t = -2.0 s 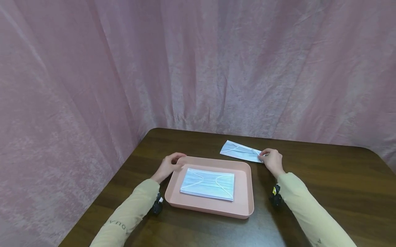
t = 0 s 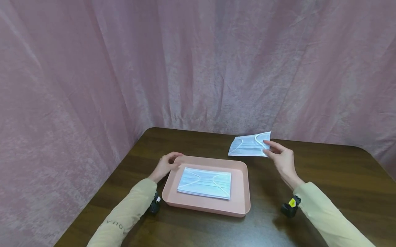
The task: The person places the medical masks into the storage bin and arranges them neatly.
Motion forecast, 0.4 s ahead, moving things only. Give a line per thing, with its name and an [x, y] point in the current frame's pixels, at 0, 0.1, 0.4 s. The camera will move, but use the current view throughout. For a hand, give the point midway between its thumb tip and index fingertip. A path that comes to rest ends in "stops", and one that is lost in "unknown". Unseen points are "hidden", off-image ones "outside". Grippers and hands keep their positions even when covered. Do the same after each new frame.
light blue medical mask: hidden [246, 143] [235, 141]

